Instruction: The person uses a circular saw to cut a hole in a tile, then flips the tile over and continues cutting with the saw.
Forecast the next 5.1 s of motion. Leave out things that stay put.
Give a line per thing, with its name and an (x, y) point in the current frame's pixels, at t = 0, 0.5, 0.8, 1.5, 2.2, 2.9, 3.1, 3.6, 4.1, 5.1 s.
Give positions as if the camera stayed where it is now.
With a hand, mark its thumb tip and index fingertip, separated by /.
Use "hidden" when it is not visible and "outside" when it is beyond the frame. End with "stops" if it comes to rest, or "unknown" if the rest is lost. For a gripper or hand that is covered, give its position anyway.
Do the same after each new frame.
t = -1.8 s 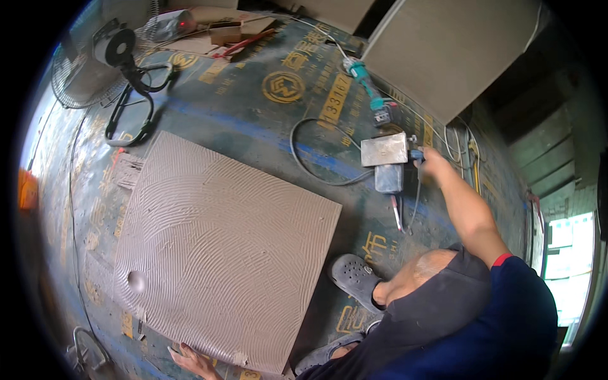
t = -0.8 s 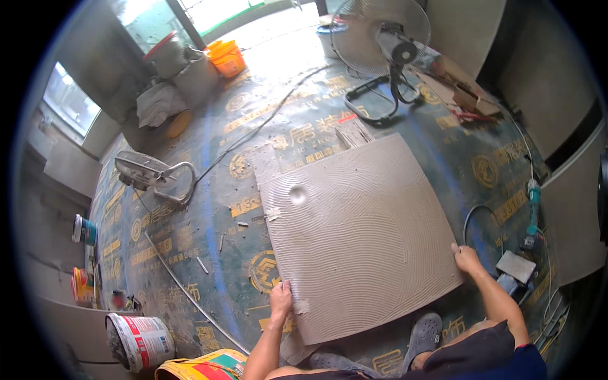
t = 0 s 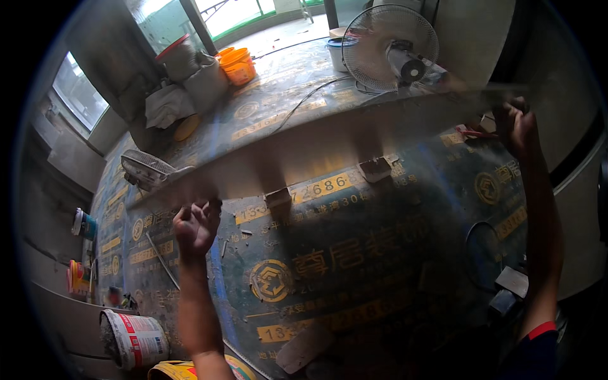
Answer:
large square beige tile: (323, 142) (303, 114) (310, 140) (340, 255) (341, 252) (335, 257) (325, 254) (344, 251) (344, 255) (348, 246)
left hand: (181, 202)/(196, 193) (212, 174)/(212, 165) (188, 183)/(197, 180) (254, 253)/(258, 264) (262, 257)/(264, 263) (257, 333)/(245, 332) (262, 353)/(263, 361) (344, 336)/(353, 341) (345, 335)/(352, 333) (383, 334)/(386, 337)
right hand: (500, 103)/(491, 107) (412, 116)/(409, 116) (433, 131)/(439, 123) (398, 216)/(411, 226) (457, 229)/(461, 235) (430, 304)/(428, 313) (431, 307)/(426, 315) (442, 307)/(436, 305) (437, 317)/(425, 311) (539, 287)/(536, 289)

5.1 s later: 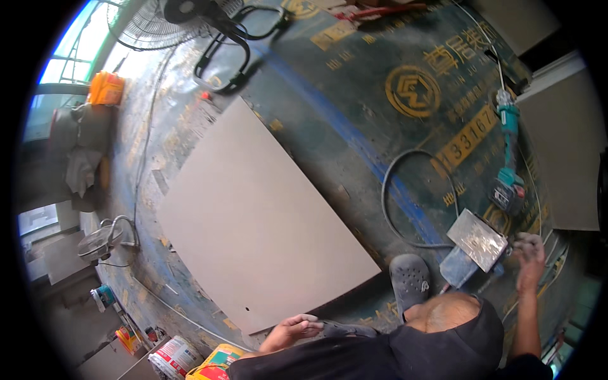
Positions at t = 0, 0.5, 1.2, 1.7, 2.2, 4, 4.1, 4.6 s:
blue and silver circular saw: (474, 248) (470, 245) (297, 69) (271, 79) (263, 80) stops
left hand: (302, 320)/(312, 318) (252, 178)/(228, 173) (259, 174)/(233, 169) (258, 180)/(234, 172) (259, 179)/(235, 171) (263, 176)/(237, 169) unknown
right hand: (528, 247)/(524, 248) (499, 248)/(493, 245) (308, 71)/(303, 64) (264, 80)/(267, 83) (259, 77)/(259, 80) (264, 83)/(261, 78) (261, 82)/(259, 79) (259, 78)/(258, 80)

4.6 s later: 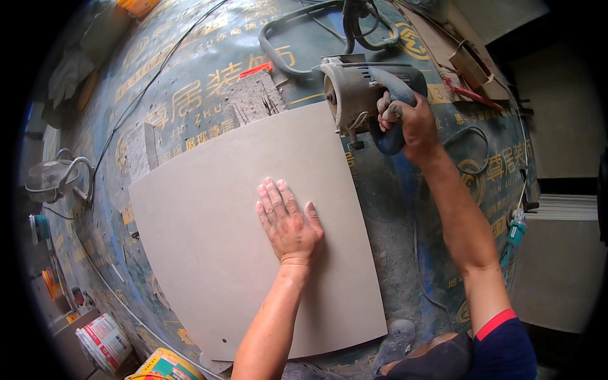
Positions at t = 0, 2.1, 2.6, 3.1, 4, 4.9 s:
blue and silver circular saw: (369, 97) (368, 97) (367, 96) (366, 98) (370, 109) (374, 117)
right hand: (387, 105)/(384, 105) (391, 112)/(390, 109) (393, 117)/(390, 113) (394, 104)/(391, 107) (399, 121)/(397, 121) (401, 131)/(400, 127)

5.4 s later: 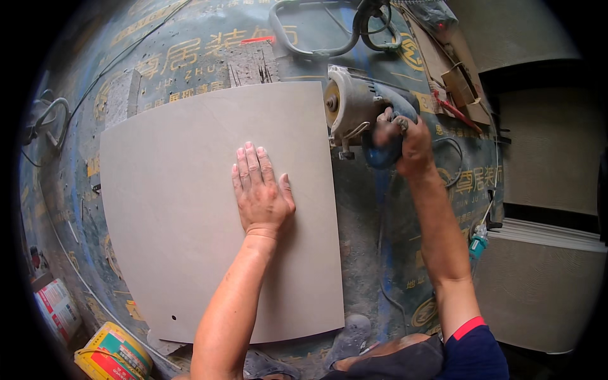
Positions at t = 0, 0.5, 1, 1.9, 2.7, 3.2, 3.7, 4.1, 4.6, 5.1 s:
blue and silver circular saw: (366, 109) (366, 116) (369, 123) (368, 135) (370, 147) (370, 155) (372, 163) (372, 169) (373, 178) (375, 185)
right hand: (390, 128)/(390, 123) (392, 134)/(392, 131) (393, 141)/(395, 136) (393, 151)/(394, 145) (395, 164)/(396, 156) (398, 172)/(396, 162) (401, 178)/(398, 170) (400, 183)/(398, 177) (402, 190)/(398, 185) (402, 204)/(400, 194)

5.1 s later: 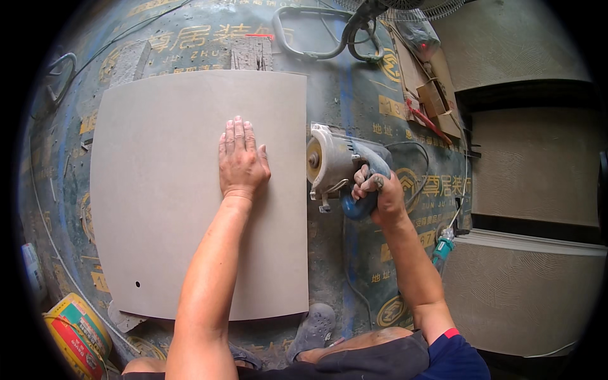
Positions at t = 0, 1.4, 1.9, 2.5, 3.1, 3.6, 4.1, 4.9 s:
blue and silver circular saw: (344, 164) (344, 186) (345, 192) (344, 200) (344, 208) (344, 215) (346, 219) (346, 227)
left hand: (259, 146)/(245, 122) (260, 144)/(245, 122) (260, 144)/(245, 122) (261, 143)/(246, 121) (261, 143)/(245, 121) (260, 143)/(245, 121) (262, 168)/(249, 139) unknown
right hand: (368, 182)/(366, 174) (370, 205)/(366, 193) (371, 212)/(367, 200) (372, 220)/(367, 208) (372, 228)/(367, 215) (371, 235)/(368, 224) (370, 237)/(367, 227) (367, 243)/(364, 234)

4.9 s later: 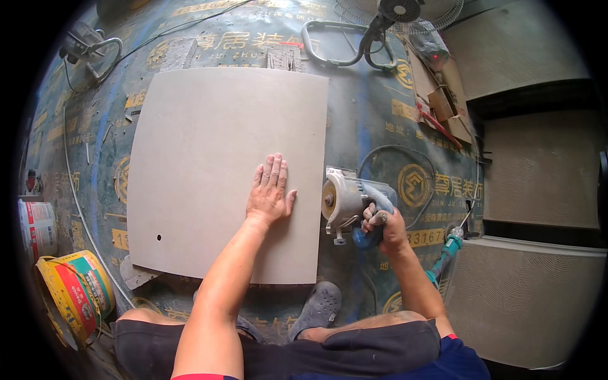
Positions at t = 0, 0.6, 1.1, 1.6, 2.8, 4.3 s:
blue and silver circular saw: (356, 202) (356, 206) (356, 212) (355, 217) (354, 230) (353, 244)
right hand: (375, 218)/(373, 210) (375, 223)/(373, 214) (375, 231)/(373, 221) (375, 235)/(373, 225) (374, 248)/(372, 238) (373, 262)/(371, 253)

